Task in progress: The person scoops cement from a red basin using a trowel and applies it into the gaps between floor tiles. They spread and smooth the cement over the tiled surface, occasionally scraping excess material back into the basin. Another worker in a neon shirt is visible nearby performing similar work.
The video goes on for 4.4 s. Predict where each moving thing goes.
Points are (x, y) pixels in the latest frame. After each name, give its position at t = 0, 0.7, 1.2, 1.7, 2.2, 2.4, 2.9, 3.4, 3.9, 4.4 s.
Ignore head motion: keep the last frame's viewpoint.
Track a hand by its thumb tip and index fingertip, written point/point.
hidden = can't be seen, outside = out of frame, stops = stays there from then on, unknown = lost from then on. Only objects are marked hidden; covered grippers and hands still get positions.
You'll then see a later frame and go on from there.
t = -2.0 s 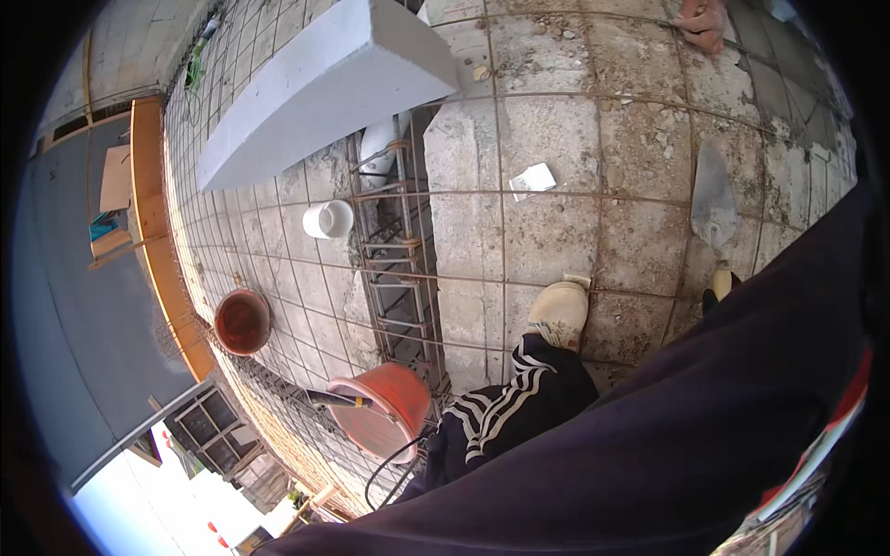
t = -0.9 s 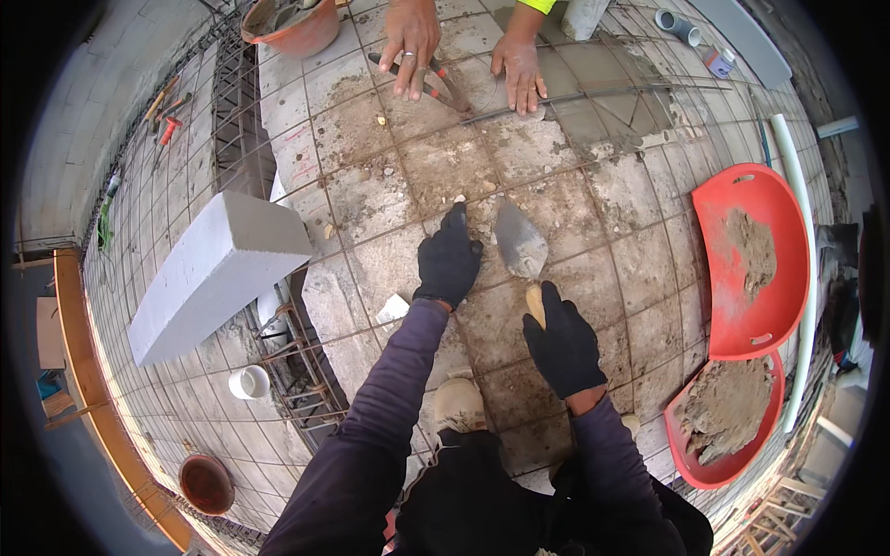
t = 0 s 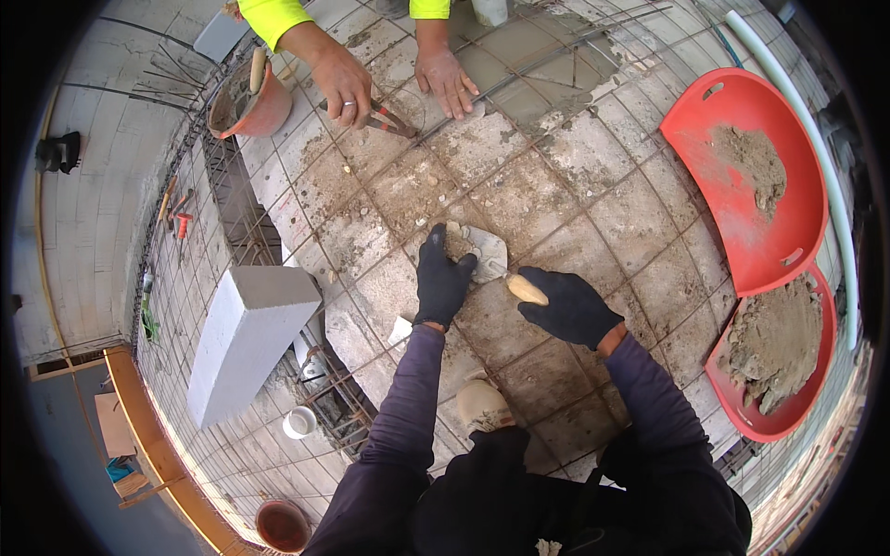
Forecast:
pointed trowel with wooden handle: (488, 260) (711, 209) (501, 234) (468, 273) (495, 245) (554, 225) (659, 189) (464, 155) (454, 176) (440, 202)
left hand: (470, 257)/(437, 225) (661, 310)/(660, 243) (454, 299)/(440, 287) (454, 287)/(432, 270) (448, 291)/(419, 276) (434, 299)/(402, 282) (423, 252)/(398, 236) (411, 228)/(395, 215) (419, 229)/(398, 212) (418, 224)/(402, 205)
right hand: (522, 309)/(522, 270) (728, 278)/(738, 248) (545, 271)/(534, 238) (505, 307)/(494, 275) (538, 284)/(527, 251) (595, 273)/(587, 235) (686, 259)/(694, 231) (506, 173)/(479, 149) (498, 201)/(477, 174) (473, 218)/(461, 195)

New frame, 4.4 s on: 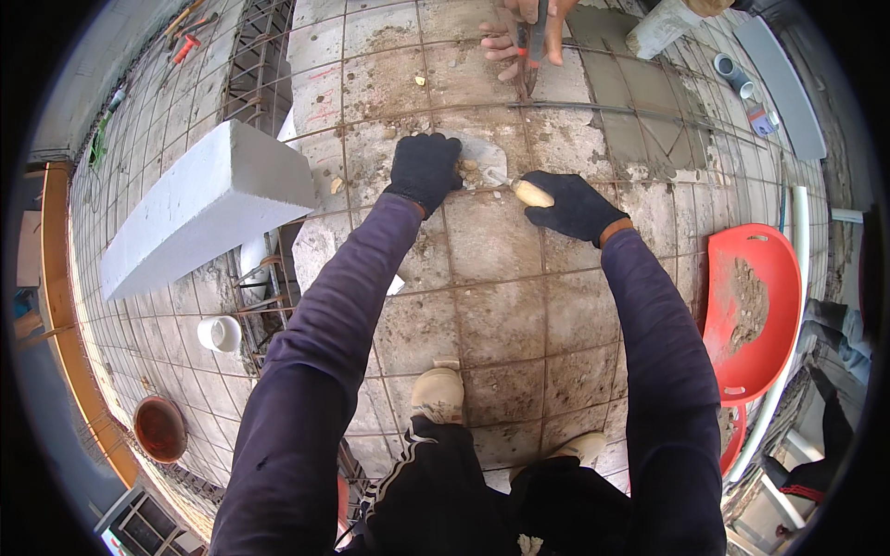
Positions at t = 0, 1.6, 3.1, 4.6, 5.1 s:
pointed trowel with wooden handle: (489, 170) (578, 287) (532, 264) (400, 192) (408, 166)
left hand: (459, 180)/(454, 151) (445, 204)/(437, 192) (420, 252)/(399, 224) (400, 127)/(400, 111) (406, 138)/(414, 121)
right hand: (528, 212)/(525, 181) (590, 361)/(605, 329) (552, 328)/(562, 295) (414, 221)/(436, 223) (402, 203)/(422, 205)

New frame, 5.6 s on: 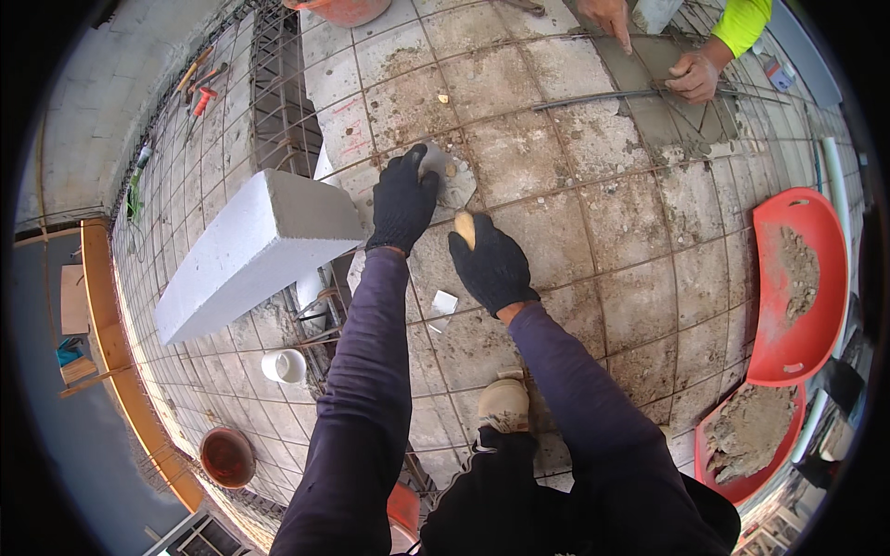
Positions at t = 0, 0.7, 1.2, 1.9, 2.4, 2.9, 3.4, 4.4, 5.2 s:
pointed trowel with wooden handle: (455, 188) (630, 233) (633, 215) (506, 171) (539, 170) (630, 205) (729, 270) (618, 236) (791, 306)
left hand: (431, 175)/(421, 149) (431, 184)/(421, 165) (458, 156)/(445, 136) (464, 165)/(458, 149) (427, 179)/(418, 169) (663, 165)/(653, 150) (677, 281)/(674, 243) (595, 179)/(593, 142) (547, 281)/(535, 250)
right hand: (451, 235)/(471, 229) (624, 314)/(632, 294) (640, 290)/(654, 272) (539, 215)/(544, 190) (581, 215)/(583, 197) (647, 268)/(635, 252) (719, 338)/(717, 332) (620, 288)/(628, 279) (785, 340)/(771, 334)

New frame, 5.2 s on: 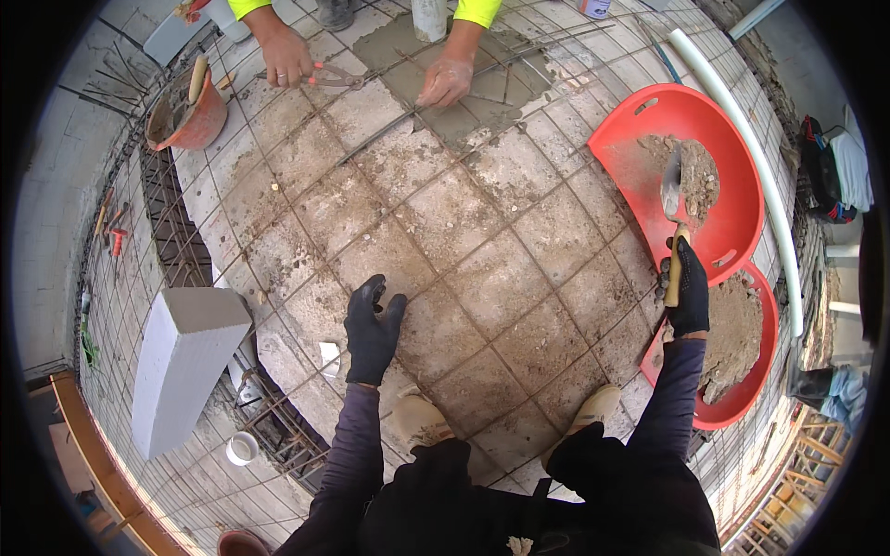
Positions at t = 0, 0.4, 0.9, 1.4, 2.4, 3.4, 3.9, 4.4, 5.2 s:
pointed trowel with wooden handle: (674, 203) (497, 223) (449, 227) (446, 231) (589, 242) (491, 303) (668, 233) (494, 243) (442, 249)
left hand: (400, 300)/(380, 279) (422, 272)/(392, 239) (429, 263)/(399, 230) (426, 249)/(407, 233) (422, 301)/(404, 272) (426, 301)/(407, 274) (288, 327)/(253, 292) (290, 366)/(247, 341) (413, 273)/(390, 247)
right hand: (684, 238)/(668, 240) (530, 269)/(540, 254) (480, 270)/(490, 254) (478, 273)/(486, 254) (625, 304)/(627, 299) (520, 349)/(530, 331) (681, 279)/(667, 284) (541, 289)/(554, 269) (489, 264)/(492, 247)

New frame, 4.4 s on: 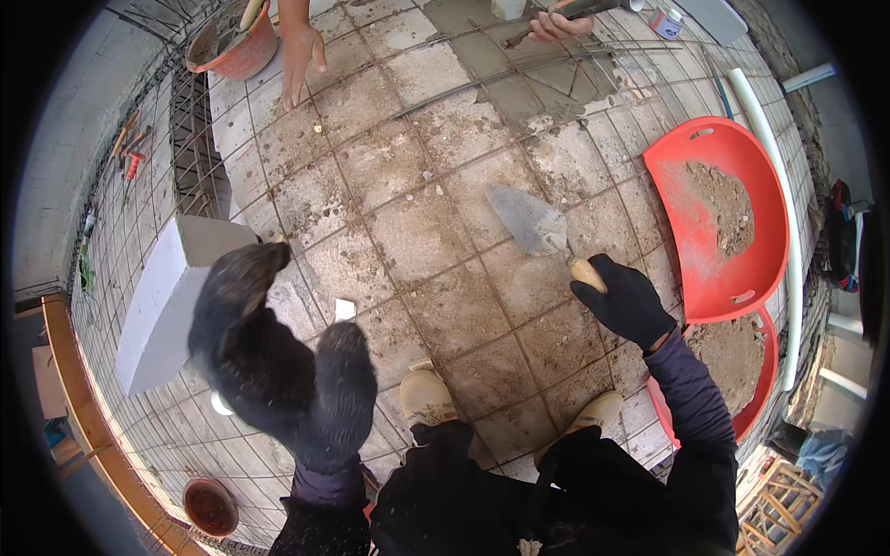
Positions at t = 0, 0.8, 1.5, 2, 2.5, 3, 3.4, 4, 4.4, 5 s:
pointed trowel with wooden handle: (541, 231) (485, 226) (663, 213) (549, 161) (479, 128) (445, 150) (458, 148) (573, 169) (639, 194) (442, 151)
left hand: (332, 322)/(287, 284) (450, 245)/(431, 214) (400, 271)/(374, 245) (409, 189)/(386, 165) (429, 161)/(403, 135) (428, 156)/(414, 134) (397, 206)/(362, 179) (415, 330)/(385, 298) (399, 267)/(363, 240) (382, 204)/(348, 189)
right hand: (579, 286)/(593, 270) (531, 250)/(535, 235) (684, 262)/(677, 263) (588, 213)/(603, 206) (507, 157)/(527, 151) (470, 182)/(487, 174) (490, 171)/(507, 165) (603, 220)/(603, 225) (658, 245)/(656, 256) (462, 197)/(479, 185)

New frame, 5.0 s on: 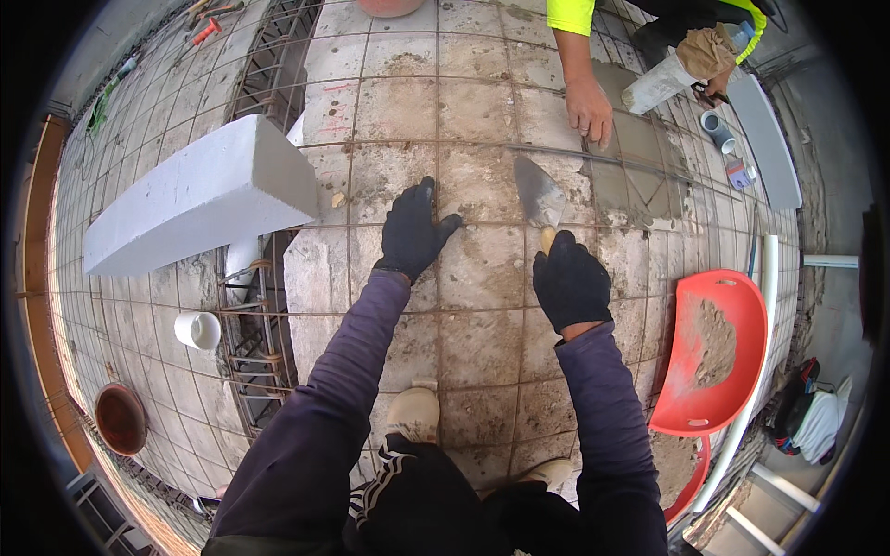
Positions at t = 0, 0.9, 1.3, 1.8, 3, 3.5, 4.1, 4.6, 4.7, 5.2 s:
pointed trowel with wooden handle: (542, 204) (500, 196) (493, 209) (701, 345) (529, 361) (572, 350) (718, 370) (643, 276) (640, 267) (602, 273)
left hand: (456, 217)/(429, 185) (469, 183)/(467, 151) (475, 189)/(462, 150) (453, 411)/(448, 372) (509, 390)/(485, 370) (502, 420)/(479, 394) (475, 353)/(464, 317) (564, 283)/(553, 250) (564, 281)/(553, 250) (577, 272)/(576, 254)
right hand: (539, 253)/(559, 251) (500, 246)/(518, 240) (500, 257)/(513, 252) (689, 389)/(678, 389) (561, 395)/(563, 373) (602, 388)/(607, 371) (704, 409)/(695, 410) (649, 314)/(660, 305) (646, 304)/(657, 293) (617, 313)/(621, 302)

